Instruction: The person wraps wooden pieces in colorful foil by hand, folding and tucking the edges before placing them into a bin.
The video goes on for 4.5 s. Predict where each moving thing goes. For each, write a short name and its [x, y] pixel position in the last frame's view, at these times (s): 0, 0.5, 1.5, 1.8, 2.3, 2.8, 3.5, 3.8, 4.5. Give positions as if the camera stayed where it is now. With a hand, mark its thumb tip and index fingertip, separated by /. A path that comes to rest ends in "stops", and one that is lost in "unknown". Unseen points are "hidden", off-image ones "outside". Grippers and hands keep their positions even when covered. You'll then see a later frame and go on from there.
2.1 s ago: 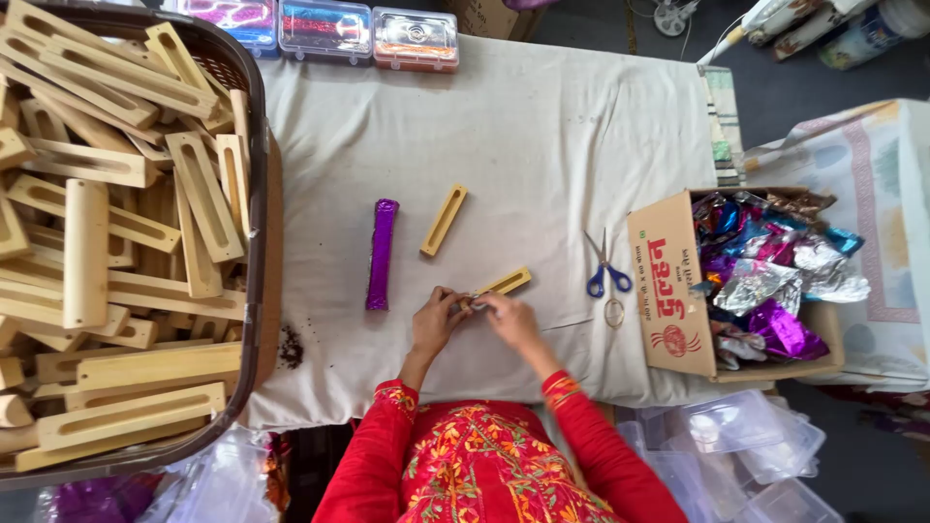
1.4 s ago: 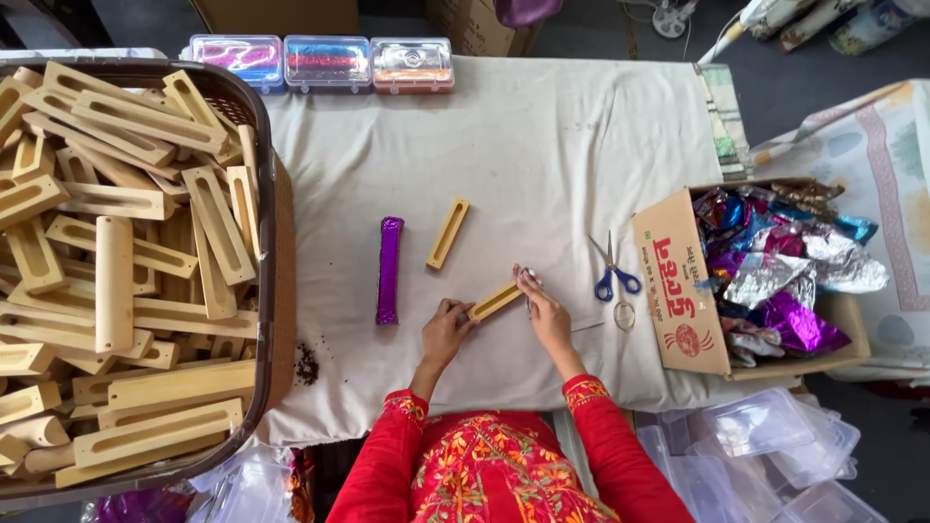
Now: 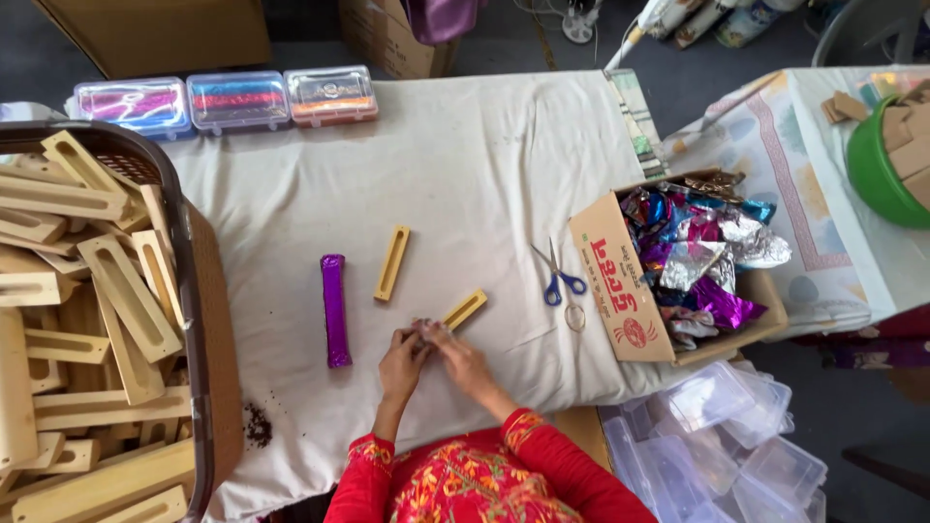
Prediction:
floral cloth rag: [426, 328] [445, 321] [477, 308] [423, 318] [447, 307] [467, 301] [439, 337] [480, 301] [441, 314]
right hand: [443, 351]/[426, 328] [460, 335]/[451, 318] [481, 312]/[472, 308] [451, 331]/[444, 318] [462, 331]/[445, 308] [474, 320]/[462, 303] [452, 346]/[446, 331] [489, 302]/[483, 290] [467, 340]/[440, 312]

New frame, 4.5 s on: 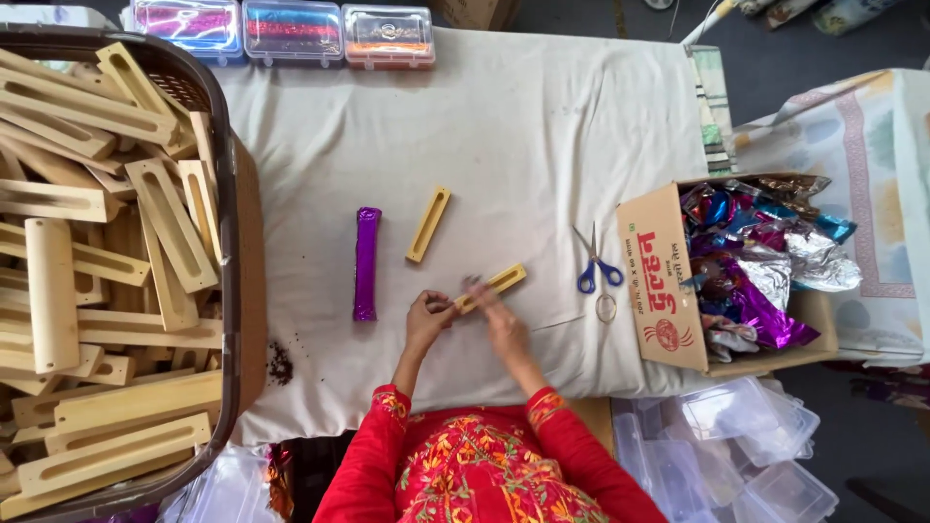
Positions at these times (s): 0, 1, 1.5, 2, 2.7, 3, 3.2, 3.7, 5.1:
floral cloth rag: [475, 288] [459, 295] [462, 290] [474, 290] [513, 285] [477, 304] [509, 293] [484, 319] [439, 343]
left hand: [457, 304]/[445, 299] [455, 306]/[451, 296] [456, 313]/[451, 302] [468, 316]/[457, 295] [454, 312]/[444, 292] [455, 312]/[449, 290] [454, 313]/[451, 296] [465, 323]/[459, 303] [449, 333]/[442, 304]
right hand: [498, 318]/[475, 286] [484, 316]/[464, 292] [478, 325]/[462, 293] [475, 327]/[472, 301] [513, 308]/[502, 285] [483, 320]/[469, 296] [503, 307]/[490, 285] [476, 323]/[474, 310] [469, 313]/[458, 295]

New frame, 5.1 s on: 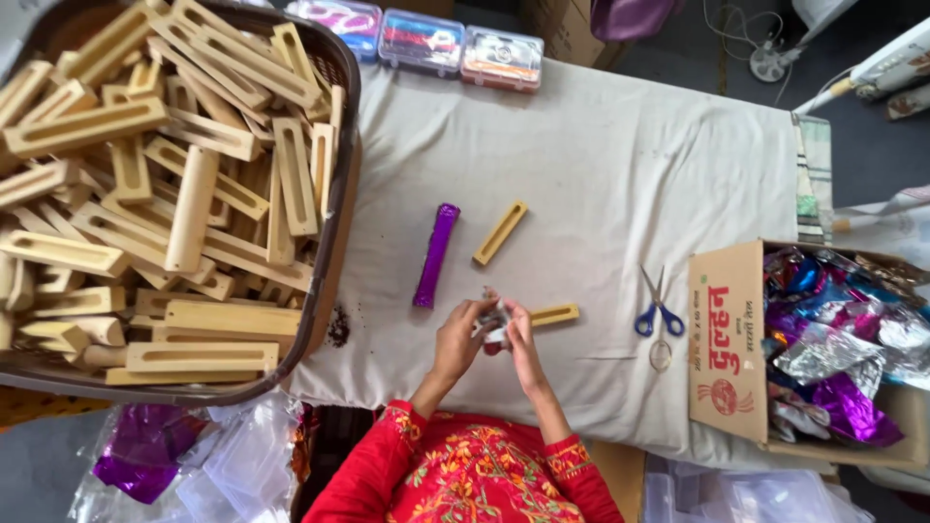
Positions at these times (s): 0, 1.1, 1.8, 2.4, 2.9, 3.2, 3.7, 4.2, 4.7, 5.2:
slotted wooden piece: [500, 232] [500, 232] [506, 237] [538, 307] stops
floral cloth rag: [493, 323] [400, 207] [422, 237] [422, 237] [422, 237] [422, 237] [422, 237] [422, 237] [422, 237] [393, 219]
left hand: [495, 330]/[494, 301] [382, 240]/[399, 215] [497, 268]/[500, 256] [514, 311]/[515, 300] [516, 323]/[518, 298] [514, 324]/[519, 293] [512, 323]/[521, 303] [508, 313]/[513, 293] [422, 262]/[425, 256] [368, 244]/[365, 213]
right hand: [518, 317]/[509, 300] [542, 327]/[551, 304] [556, 344]/[589, 320] [562, 315]/[565, 294] [567, 323]/[570, 300] [566, 325]/[569, 305] [570, 324]/[573, 306] [563, 323]/[568, 304] [545, 335]/[572, 277] [545, 334]/[575, 277]

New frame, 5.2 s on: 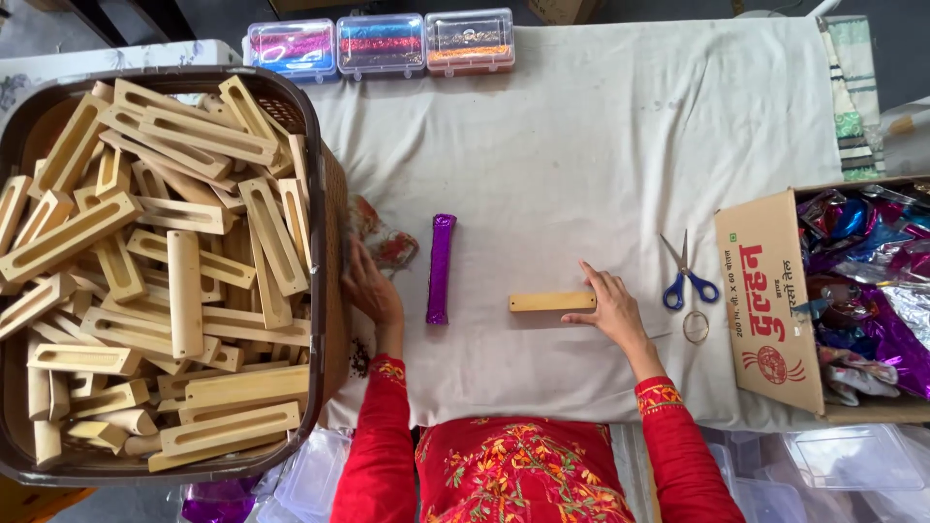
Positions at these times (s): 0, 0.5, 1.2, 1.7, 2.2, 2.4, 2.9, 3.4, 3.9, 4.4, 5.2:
purple and silver foil sheet: [898, 331] [898, 331] [898, 331] [898, 331] [898, 331] [898, 331] [898, 331] [898, 331] [898, 331] [888, 305] [901, 300]
left hand: [365, 265]/[353, 236] [399, 284]/[390, 266] [514, 331]/[494, 290] [515, 329]/[487, 291] [521, 332]/[491, 293] [515, 329]/[482, 299] [495, 328]/[469, 306] [529, 310]/[504, 289] [689, 322]/[698, 267] [864, 329]/[889, 302] [898, 269]/[911, 243]
right hand: [560, 325]/[582, 258] [558, 320]/[585, 258] [599, 287]/[604, 265] [603, 305]/[603, 283] [596, 306]/[603, 282] [599, 306]/[613, 281] [607, 313]/[617, 290] [659, 337]/[655, 307] [876, 359]/[891, 342] outside outside

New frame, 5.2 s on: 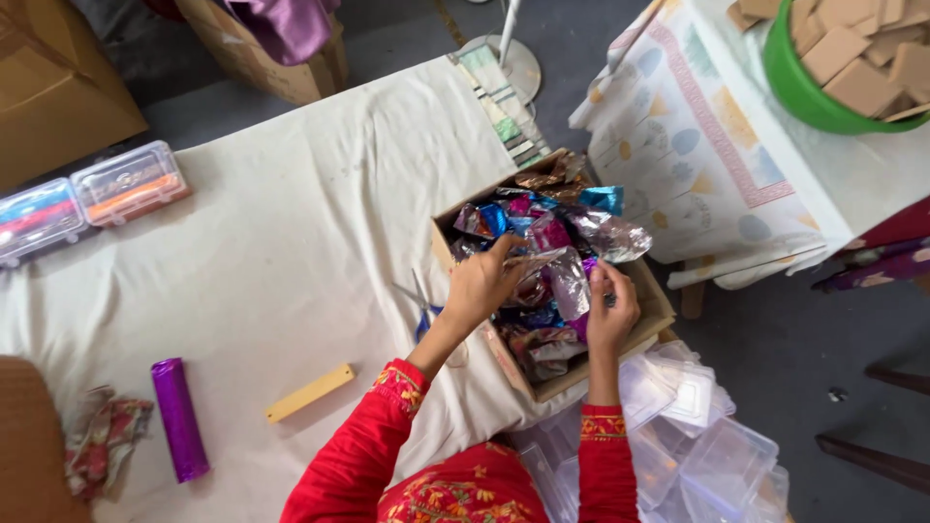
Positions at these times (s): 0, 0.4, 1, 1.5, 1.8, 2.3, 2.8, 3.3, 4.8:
purple and silver foil sheet: [559, 279] [536, 263] [512, 283] [400, 381] [314, 465] [301, 470] [284, 456] [278, 472] [293, 436]
left hand: [522, 266]/[521, 242] [518, 231]/[505, 203] [460, 244]/[448, 229] [332, 339]/[328, 327] [261, 396]/[248, 396] [211, 442]/[203, 426] [203, 502]/[190, 479] [218, 434]/[235, 426] [234, 443]/[238, 426]
right hand: [595, 270]/[600, 261] [548, 290]/[570, 276] [553, 303]/[561, 293] [478, 356]/[481, 348] [307, 505]/[308, 429] [314, 399]/[298, 385] [309, 378]/[296, 364] [246, 422]/[257, 403] [292, 374]/[285, 386]

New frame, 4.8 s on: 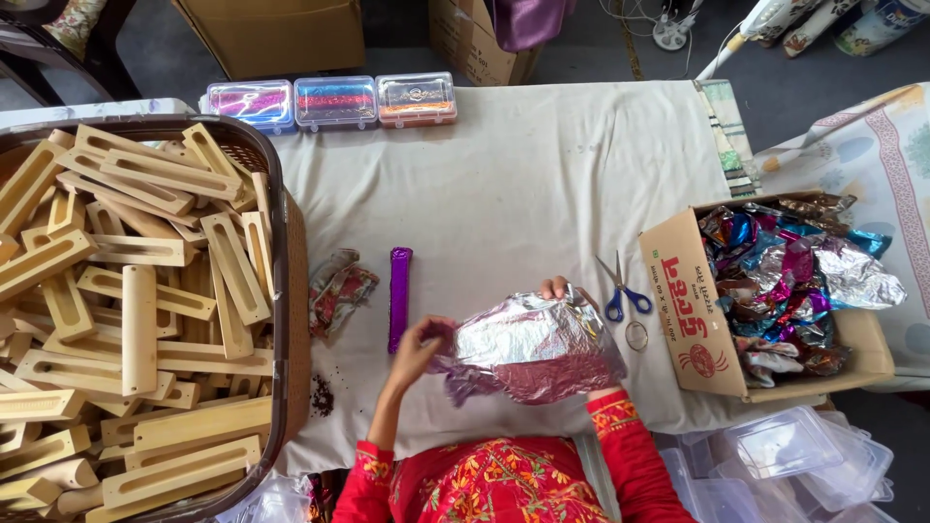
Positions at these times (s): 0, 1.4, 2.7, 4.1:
slotted wooden piece: hidden hidden [510, 324] [505, 306]
purple and silver foil sheet: [526, 346] [493, 284] [480, 307] [485, 287]
left hand: [446, 338]/[451, 325] [470, 306]/[470, 286] [487, 327]/[480, 297] [456, 281]/[443, 271]
right hand: [573, 287]/[564, 295] [528, 337]/[530, 294] [500, 333]/[510, 309] [510, 323]/[523, 308]

